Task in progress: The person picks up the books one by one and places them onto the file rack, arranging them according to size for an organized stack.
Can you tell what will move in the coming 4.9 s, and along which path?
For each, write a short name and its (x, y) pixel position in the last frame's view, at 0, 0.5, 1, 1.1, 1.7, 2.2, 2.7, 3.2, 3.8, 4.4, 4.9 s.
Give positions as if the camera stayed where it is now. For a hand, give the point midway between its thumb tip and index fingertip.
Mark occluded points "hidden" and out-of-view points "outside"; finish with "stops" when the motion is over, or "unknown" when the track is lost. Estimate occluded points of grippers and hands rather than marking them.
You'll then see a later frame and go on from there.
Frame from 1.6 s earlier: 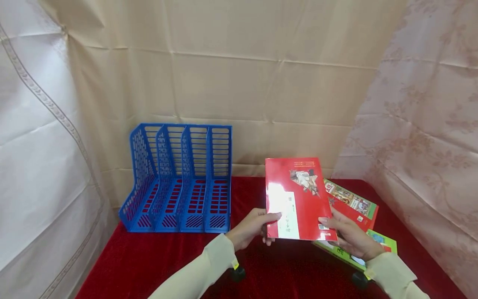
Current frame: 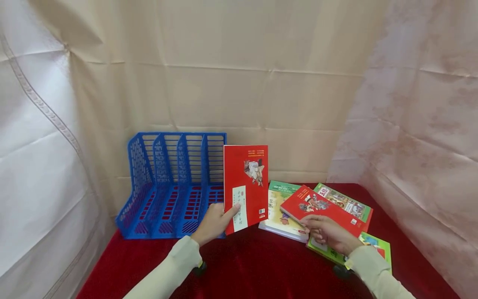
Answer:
red book with white title label: (246, 188) (227, 185) (211, 184) (208, 184) (200, 182) (188, 182) (182, 183) (175, 182) (156, 179) (129, 178) (115, 178)
left hand: (243, 206) (224, 204) (210, 203) (208, 203) (199, 202) (189, 204) (183, 204) (176, 205) (159, 202) (135, 203) (123, 202)
right hand: (303, 222) (302, 222) (300, 221) (300, 221) (276, 226) (244, 217) (227, 222) stops

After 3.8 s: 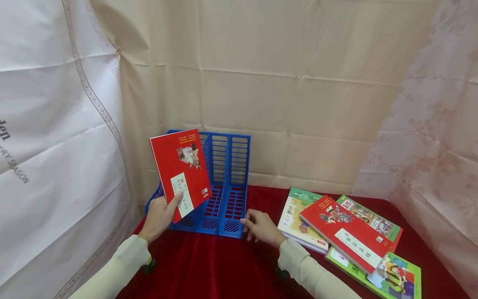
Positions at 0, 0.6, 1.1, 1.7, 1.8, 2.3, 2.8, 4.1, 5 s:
red book with white title label: (182, 174) (159, 170) (147, 169) (154, 173) (157, 174) (164, 176) (161, 182) (164, 171) (164, 170)
left hand: (184, 195) (163, 193) (152, 192) (152, 201) (154, 202) (161, 197) (160, 194) (156, 185) (160, 183)
right hand: (244, 222) (245, 222) (245, 222) (244, 222) (245, 222) (245, 223) (245, 222) (244, 223) (229, 225)

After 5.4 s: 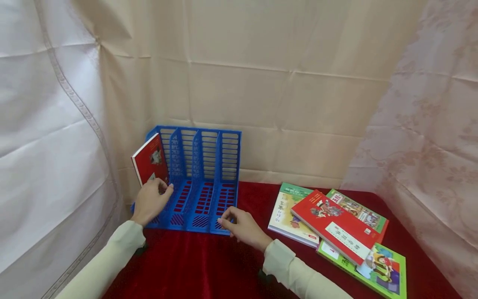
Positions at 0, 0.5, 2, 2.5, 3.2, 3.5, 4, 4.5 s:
left hand: (171, 188) (186, 188) (232, 200) (243, 202) (257, 209) (263, 213) (277, 219) (290, 232)
right hand: (221, 220) (233, 217) (271, 219) (282, 221) (295, 222) (308, 224) (323, 227) (337, 229)

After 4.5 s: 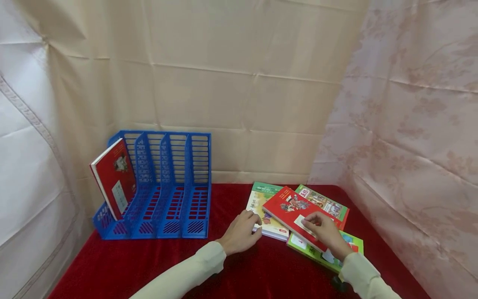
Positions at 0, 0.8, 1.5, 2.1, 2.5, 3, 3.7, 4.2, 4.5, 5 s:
red book with white title label: (302, 216) (302, 216) (303, 213) (306, 196) (288, 200) (271, 216) (269, 225) (274, 226) (273, 219) (269, 215)
left hand: (261, 228) (265, 232) (258, 230) (257, 230) (268, 227) (268, 216) (258, 222) (261, 218) (256, 215) (264, 222)
right hand: (305, 221) (307, 233) (310, 236) (319, 210) (303, 216) (276, 235) (298, 235) (290, 226) (290, 221) (286, 218)

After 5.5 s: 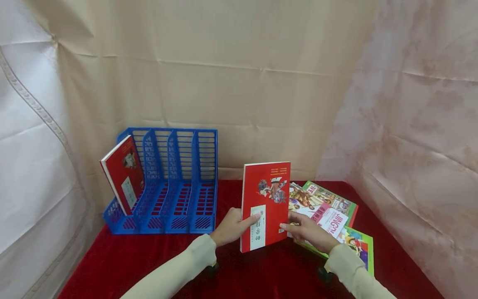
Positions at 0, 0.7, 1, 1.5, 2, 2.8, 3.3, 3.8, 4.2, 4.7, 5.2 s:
red book with white title label: (266, 205) (242, 194) (234, 191) (215, 185) (200, 181) (181, 182) (171, 183) (158, 179) (139, 181) (110, 179) (94, 175)
left hand: (261, 217) (239, 206) (230, 203) (213, 198) (201, 194) (183, 196) (175, 196) (162, 194) (144, 195) (119, 193) (104, 193)
right hand: (281, 221) (261, 231) (250, 231) (235, 228) (231, 224) (215, 218) stops

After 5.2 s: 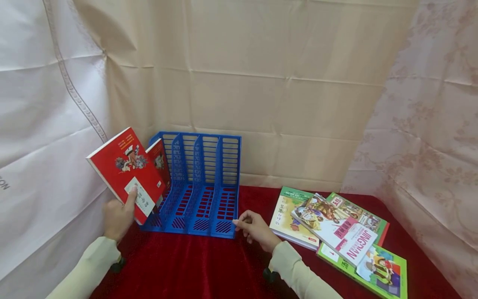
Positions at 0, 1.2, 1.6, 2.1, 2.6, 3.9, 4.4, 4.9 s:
red book with white title label: (128, 174) (151, 179) (155, 177) (155, 171) stops
left hand: (136, 191) (145, 194) (152, 195) (152, 190) (151, 192) (170, 187) (195, 188) (215, 192)
right hand: (237, 222) (238, 222) (239, 222) (238, 222) (238, 222) (240, 214) (251, 210) (261, 212)

